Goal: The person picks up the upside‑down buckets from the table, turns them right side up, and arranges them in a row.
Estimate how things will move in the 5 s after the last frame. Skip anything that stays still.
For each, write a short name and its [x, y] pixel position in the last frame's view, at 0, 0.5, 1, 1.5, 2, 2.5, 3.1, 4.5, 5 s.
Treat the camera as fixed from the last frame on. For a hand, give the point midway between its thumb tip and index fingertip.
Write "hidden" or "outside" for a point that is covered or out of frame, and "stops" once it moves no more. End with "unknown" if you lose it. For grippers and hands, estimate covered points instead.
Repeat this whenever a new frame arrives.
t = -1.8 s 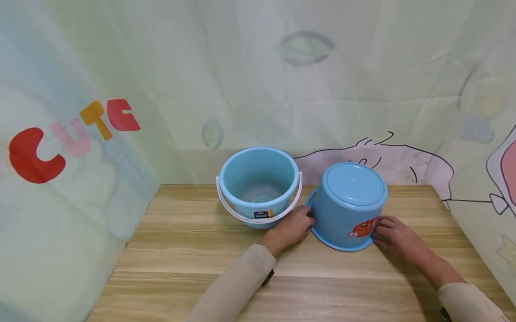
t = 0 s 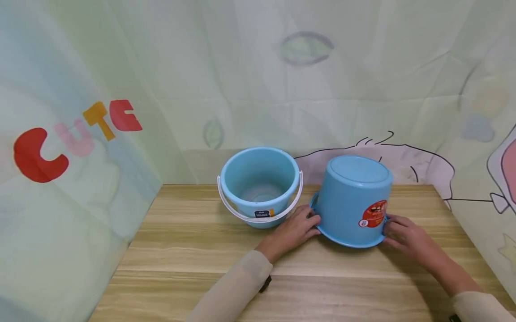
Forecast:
blue bucket with blue handle and red sticker: [353, 202] [353, 204] [354, 203] [354, 199] [357, 190] [361, 184] [360, 185] [360, 194] [357, 193]
left hand: [309, 228] [307, 233] [309, 231] [310, 228] [310, 218] [310, 211] [309, 204] [309, 184] [307, 176]
right hand: [372, 238] [373, 240] [375, 238] [380, 232] [386, 224] [392, 221] [396, 219] [399, 185] [391, 177]

